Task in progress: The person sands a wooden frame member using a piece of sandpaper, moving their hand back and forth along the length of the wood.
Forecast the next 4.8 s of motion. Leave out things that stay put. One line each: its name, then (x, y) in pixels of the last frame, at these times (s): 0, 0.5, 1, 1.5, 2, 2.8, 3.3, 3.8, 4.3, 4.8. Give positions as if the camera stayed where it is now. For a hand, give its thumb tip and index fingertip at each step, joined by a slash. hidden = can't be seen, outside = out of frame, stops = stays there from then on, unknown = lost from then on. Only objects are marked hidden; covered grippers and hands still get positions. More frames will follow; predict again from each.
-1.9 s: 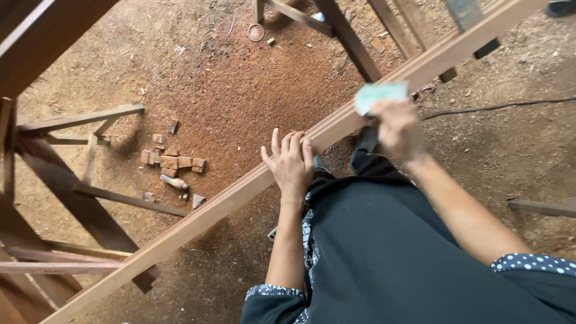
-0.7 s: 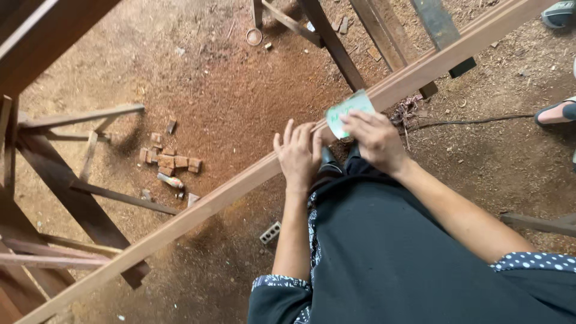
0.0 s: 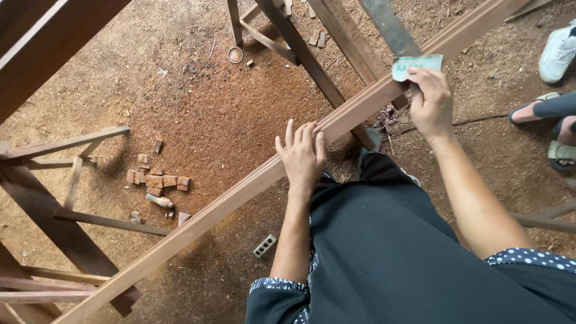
green and white sandpaper piece: (417, 67) (393, 79) (379, 94) (422, 67) (458, 36) outside outside (454, 42) (472, 14) (454, 35)
left hand: (321, 134)/(313, 123) (330, 126)/(323, 124) (336, 123)/(331, 121) (376, 102)/(363, 92) (388, 82)/(375, 87) (394, 76)/(379, 84) (391, 76)/(376, 86) (391, 72)/(379, 80) (383, 84)/(374, 82) (359, 88)/(355, 85)
right hand: (416, 82)/(407, 78) (398, 102)/(382, 99) (401, 108)/(383, 104) (434, 73)/(420, 75) (467, 48)/(453, 46) (523, 6)/(515, 10) (508, 17)/(503, 21) (471, 47)/(461, 47) (467, 30)/(462, 22) (449, 51)/(437, 43)

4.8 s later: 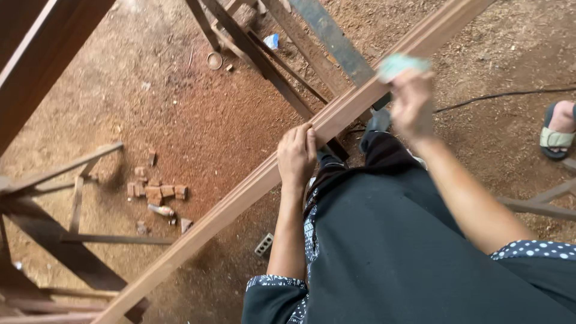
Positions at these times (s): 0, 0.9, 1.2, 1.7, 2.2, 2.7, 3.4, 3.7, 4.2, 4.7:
green and white sandpaper piece: (402, 67) (364, 96) (348, 113) (398, 75) (369, 97) (368, 97) (371, 91) (358, 103) (408, 65) (447, 31)
left hand: (312, 130)/(309, 123) (307, 131)/(304, 130) (309, 132)/(306, 131) (311, 131)/(307, 132) (313, 129)/(309, 131) (312, 129)/(308, 132) (311, 129)/(307, 132) (315, 131)/(310, 126) (344, 135)/(322, 119) (360, 128)/(332, 114)
right hand: (400, 84)/(385, 78) (364, 110)/(364, 109) (357, 126)/(352, 124) (386, 92)/(386, 93) (365, 112)/(367, 110) (366, 113)/(366, 109) (371, 107)/(369, 103) (365, 117)/(361, 111) (396, 83)/(397, 83) (439, 49)/(438, 53)

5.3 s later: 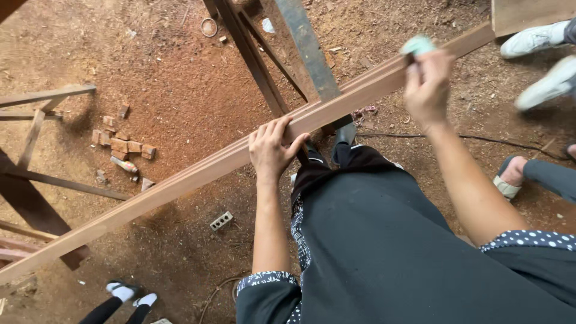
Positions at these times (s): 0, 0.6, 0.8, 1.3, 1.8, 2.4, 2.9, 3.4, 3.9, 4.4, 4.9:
green and white sandpaper piece: (418, 48) (384, 72) (444, 51) (457, 49) (323, 97) (249, 134) (281, 126) (273, 137) (266, 138) (243, 150) (249, 144)
left hand: (309, 135)/(288, 117) (280, 123)/(276, 121) (277, 121)/(276, 121) (269, 119)/(270, 120) (196, 151)/(202, 145) (219, 154)/(223, 143) (209, 152)/(211, 147) (207, 152)/(213, 147) (208, 154)/(213, 148) (216, 158)/(213, 139) (215, 159)/(212, 141)
right hand: (413, 63)/(411, 60) (376, 82)/(368, 78) (426, 57)/(420, 52) (437, 59)/(431, 52) (322, 114)/(312, 108) (263, 154)/(248, 144) (275, 139)/(263, 132) (262, 153)/(265, 153) (267, 148)/(261, 145) (246, 165)/(234, 157) (241, 160)/(234, 153)

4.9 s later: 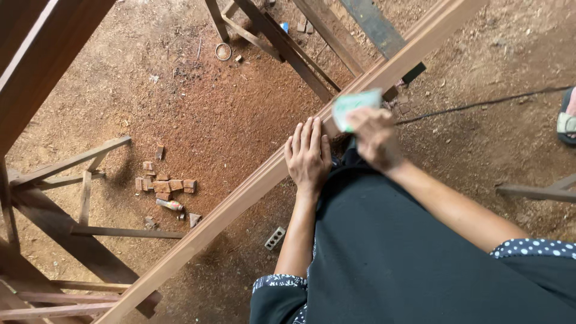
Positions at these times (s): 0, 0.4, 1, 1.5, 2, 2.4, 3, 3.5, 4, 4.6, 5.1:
green and white sandpaper piece: (356, 108) (342, 118) (342, 115) (363, 109) (348, 149) (419, 85) (411, 90) (377, 114) (421, 78) (387, 100) (393, 95)
left hand: (323, 136)/(315, 119) (323, 137)/(315, 119) (322, 136)/(311, 119) (309, 154)/(301, 144) (323, 153)/(313, 142) (363, 136)/(349, 119) stops
right hand: (349, 131)/(342, 124) (355, 133)/(338, 128) (354, 132)/(338, 126) (362, 133)/(350, 125) (367, 148)/(359, 145) (411, 106)/(409, 102) (407, 105)/(407, 101) (377, 134)/(374, 127) (417, 94)/(415, 92) (396, 110)/(389, 102) (392, 113)/(391, 109)

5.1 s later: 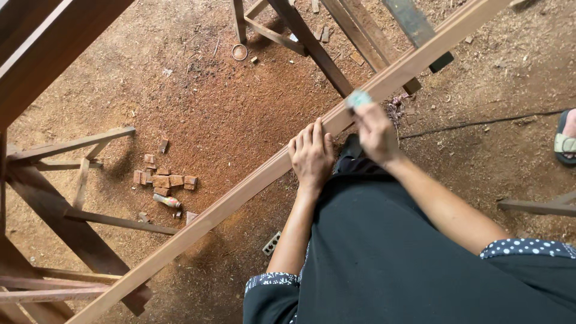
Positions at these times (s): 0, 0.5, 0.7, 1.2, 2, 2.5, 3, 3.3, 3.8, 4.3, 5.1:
green and white sandpaper piece: (358, 100) (377, 90) (371, 97) (337, 116) (332, 107) (305, 132) (332, 117) (343, 109) (323, 120) (317, 130) (297, 143)
left hand: (328, 133)/(316, 118) (334, 132)/(324, 116) (324, 130)/(317, 120) (299, 134)/(295, 132) (285, 151)/(281, 140) (279, 154)/(276, 145) (276, 155)/(274, 144) (274, 154)/(272, 142) (275, 157)/(272, 147) (278, 171)/(264, 155) (272, 167)/(264, 149)
right hand: (357, 117)/(356, 113) (377, 104)/(371, 95) (372, 114)/(366, 105) (345, 133)/(335, 125) (326, 121)/(320, 114) (313, 143)/(302, 141) (324, 134)/(314, 131) (337, 128)/(332, 120) (321, 137)/(317, 131) (317, 146)/(310, 139) (308, 152)/(295, 145)

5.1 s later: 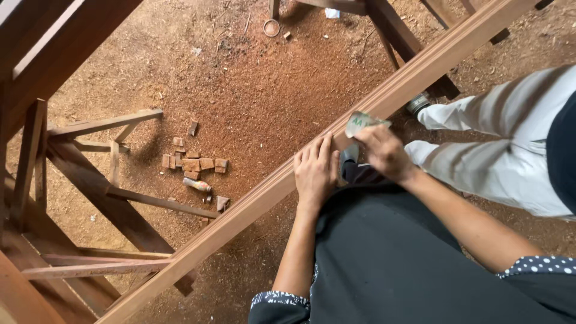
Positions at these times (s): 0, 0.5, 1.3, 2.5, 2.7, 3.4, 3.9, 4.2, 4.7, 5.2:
green and white sandpaper piece: (364, 124) (396, 91) (402, 85) (374, 111) (321, 157) (340, 153) (345, 148) (340, 152) (361, 135) (349, 147)
left hand: (337, 151)/(327, 131) (333, 148)/(324, 132) (334, 143)/(326, 130) (295, 177)/(289, 170) (304, 192)/(293, 174) (298, 196)/(289, 180) (300, 199)/(290, 184) stops
right hand: (375, 134)/(362, 127) (390, 110)/(391, 104) (395, 99)/(387, 92) (381, 127)/(365, 122) (336, 171)/(321, 171) (341, 166)/(338, 167) (347, 164)/(340, 163) (340, 170)/(337, 170) (359, 152)/(357, 153) (349, 160)/(345, 163)

